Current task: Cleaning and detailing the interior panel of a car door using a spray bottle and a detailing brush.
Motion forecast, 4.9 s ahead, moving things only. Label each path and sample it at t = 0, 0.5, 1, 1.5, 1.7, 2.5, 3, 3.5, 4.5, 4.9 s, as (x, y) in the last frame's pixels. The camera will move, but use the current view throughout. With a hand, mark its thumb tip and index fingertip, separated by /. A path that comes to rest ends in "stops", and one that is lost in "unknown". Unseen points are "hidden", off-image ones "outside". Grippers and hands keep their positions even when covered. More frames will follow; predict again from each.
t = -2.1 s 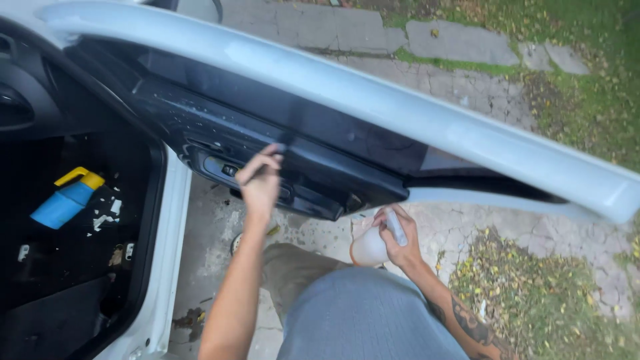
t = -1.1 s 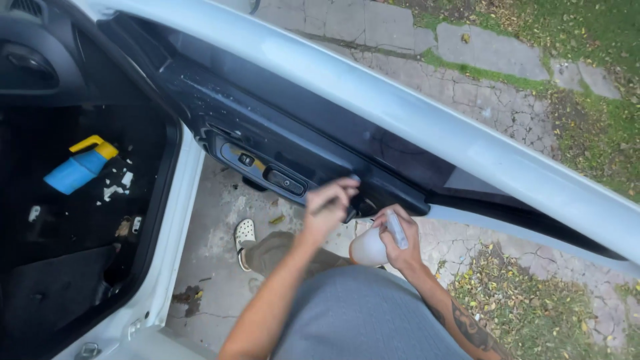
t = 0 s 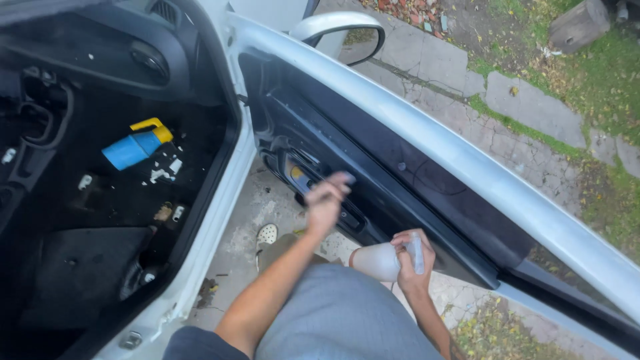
black detailing brush: (326, 197) (324, 169) (257, 98) (241, 120) (277, 156) (243, 121) (250, 88) (291, 102) (392, 207) (308, 211)
translucent spray bottle with orange base: (386, 261) (349, 234) (345, 237) (332, 235) (327, 229) (331, 239) (354, 270) (379, 285) (394, 322) (380, 286)
left hand: (329, 182)/(328, 192) (329, 172)/(330, 171) (280, 109)/(286, 116) (261, 118)/(258, 126) (287, 149)/(285, 158) (264, 118)/(259, 132) (271, 94)/(266, 101) (318, 122)/(314, 127) (410, 217)/(409, 221) (320, 217)/(316, 224)
right hand: (398, 249)/(391, 243) (366, 223)/(362, 220) (361, 221)/(356, 217) (348, 218)/(344, 216) (343, 218)/(339, 215) (352, 226)/(348, 222) (375, 260)/(373, 255) (400, 281)/(398, 275) (411, 306)/(407, 301) (410, 269)/(402, 267)

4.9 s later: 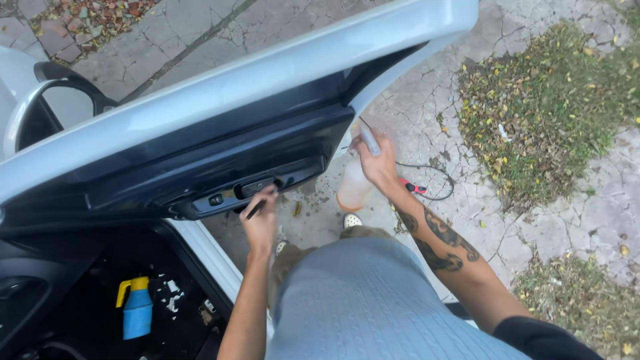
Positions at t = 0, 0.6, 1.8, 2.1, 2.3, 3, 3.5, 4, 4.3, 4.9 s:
black detailing brush: (262, 203) (214, 276) (280, 197) (370, 83) (365, 106) (355, 128) (337, 129) (340, 124) (353, 127) (346, 137)
translucent spray bottle with orange base: (357, 177) (350, 169) (369, 170) (409, 197) (423, 215) (422, 207) (426, 205) (427, 214) (425, 215) (427, 209)
left hand: (274, 195)/(278, 202) (225, 274)/(223, 284) (305, 191)/(307, 193) (370, 85)/(379, 96) (382, 105)/(375, 111) (370, 121)/(368, 124) (346, 121)/(342, 122) (360, 128)/(348, 127) (372, 123)/(355, 128) (356, 127)/(351, 129)
right hand: (356, 143)/(352, 149) (363, 137)/(362, 146) (384, 131)/(379, 144) (415, 172)/(407, 169) (430, 185)/(422, 185) (424, 186)/(417, 185) (427, 184)/(419, 180) (427, 196)/(417, 192) (427, 196)/(416, 192) (430, 194)/(420, 188)

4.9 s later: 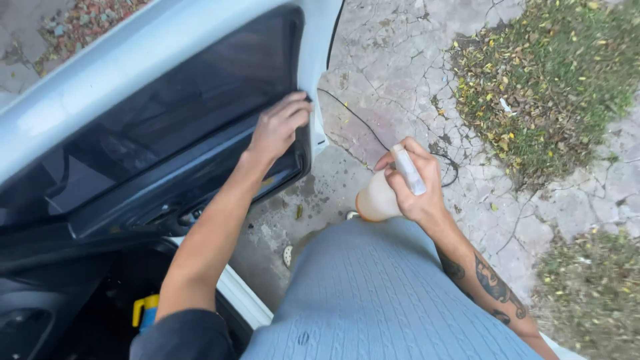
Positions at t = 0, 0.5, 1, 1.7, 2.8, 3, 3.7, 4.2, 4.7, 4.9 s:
black detailing brush: (301, 128) (294, 118) (298, 135) (298, 138) (283, 121) (301, 121) (308, 104) (314, 113) (312, 113) (305, 123)
translucent spray bottle with orange base: (385, 192) (386, 197) (394, 194) (348, 161) (348, 181) (347, 170) (362, 170) (360, 174) (363, 173) (366, 174)
left hand: (309, 117)/(306, 120) (308, 111)/(305, 117) (305, 132)/(312, 133) (313, 126)/(312, 122) (297, 98)/(300, 101) (312, 98)/(322, 96) (322, 70)/(313, 85) (321, 77)/(318, 88) (314, 72)/(310, 94) (313, 86)/(308, 104)
right hand: (385, 176)/(376, 171) (386, 177)/(377, 172) (388, 181)/(381, 176) (344, 129)/(337, 130) (350, 151)/(341, 150) (354, 144)/(344, 142) (369, 136)/(360, 133) (368, 141)/(358, 138) (372, 145)/(361, 141) (378, 146)/(364, 140)

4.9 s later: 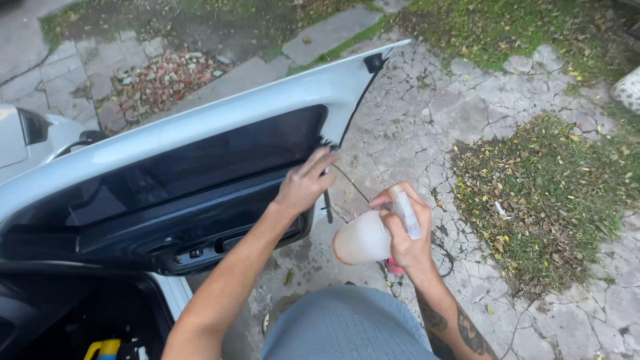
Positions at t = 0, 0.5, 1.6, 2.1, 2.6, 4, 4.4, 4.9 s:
black detailing brush: (326, 183) (322, 201) (205, 312) (189, 317) outside (48, 256) (29, 274) (64, 238)
translucent spray bottle with orange base: (369, 235) (369, 239) (240, 220) (173, 239) (107, 263) (224, 285) (313, 262) (296, 253)
left hand: (338, 156)/(331, 168) (329, 193)/(325, 199) (214, 309)/(206, 318) (198, 324)/(191, 328) (160, 359)/outside (38, 223)/(34, 230) (13, 240)/(16, 243) (67, 194)/(66, 198)
right hand: (383, 213)/(372, 206) (374, 203)/(364, 209) (285, 188)/(278, 197) (208, 202)/(201, 211) (121, 219)/(121, 229) (222, 262)/(230, 261) (315, 233)/(317, 237) (304, 228)/(301, 228)

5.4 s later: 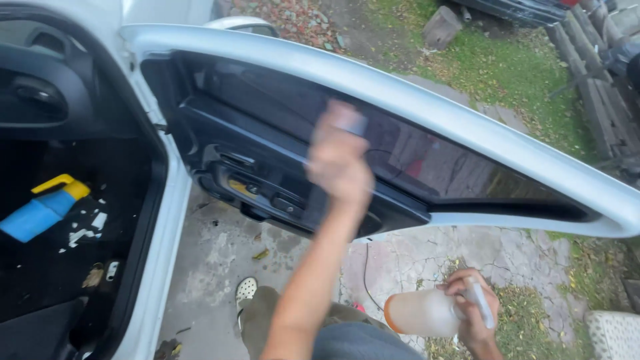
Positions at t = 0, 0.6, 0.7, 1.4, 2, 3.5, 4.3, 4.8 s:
black detailing brush: (333, 165) (564, 254) (507, 220) (533, 230) (426, 218) (138, 84) (66, 70) (110, 197)
translucent spray bottle with orange base: (432, 312) (476, 315) (482, 314) (493, 322) (477, 323) (279, 227) (205, 183) (164, 138)
left hand: (355, 140)/(355, 151) (566, 242)/(578, 232) (521, 226)/(521, 234) (526, 226)/(534, 230) (469, 205)/(477, 199) (161, 79)/(159, 82) (96, 52)/(96, 52) (116, 178)/(125, 172)
right hand: (457, 306)/(446, 297) (498, 309)/(483, 300) (510, 312)/(493, 304) (517, 318)/(501, 309) (497, 320)/(483, 310) (297, 212)/(296, 216) (219, 173)/(215, 180) (157, 100)/(165, 118)

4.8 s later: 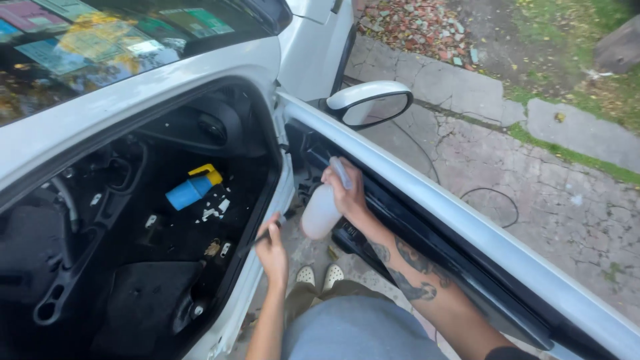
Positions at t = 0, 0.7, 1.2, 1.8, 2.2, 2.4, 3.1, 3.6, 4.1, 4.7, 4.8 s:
black detailing brush: (265, 235) (323, 172) (331, 172) (312, 172) (316, 162) (310, 159) (287, 164) (388, 229) (364, 203) (338, 174) (324, 161)
translucent spray bottle with orange base: (323, 205) (362, 240) (381, 274) (384, 268) (377, 266) (372, 257) (309, 226) (326, 279) (364, 315) (425, 352) (432, 359)
left hand: (272, 220)/(278, 212) (346, 160)/(343, 165) (345, 161)/(340, 161) (325, 156)/(318, 164) (327, 156)/(323, 161) (319, 161)/(319, 162) (299, 152)/(297, 157) (384, 224)/(398, 223) (305, 160)/(320, 148) (339, 166)/(342, 173) (328, 163)/(334, 160)
right hand: (325, 168)/(326, 182) (364, 217)/(359, 222) (386, 255)/(377, 259) (387, 259)/(378, 260) (384, 258)/(375, 259) (378, 254)/(370, 255) (319, 214)/(312, 217) (340, 280)/(336, 276) (385, 324)/(377, 314) (445, 354)/(434, 345) (451, 358)/(439, 350)

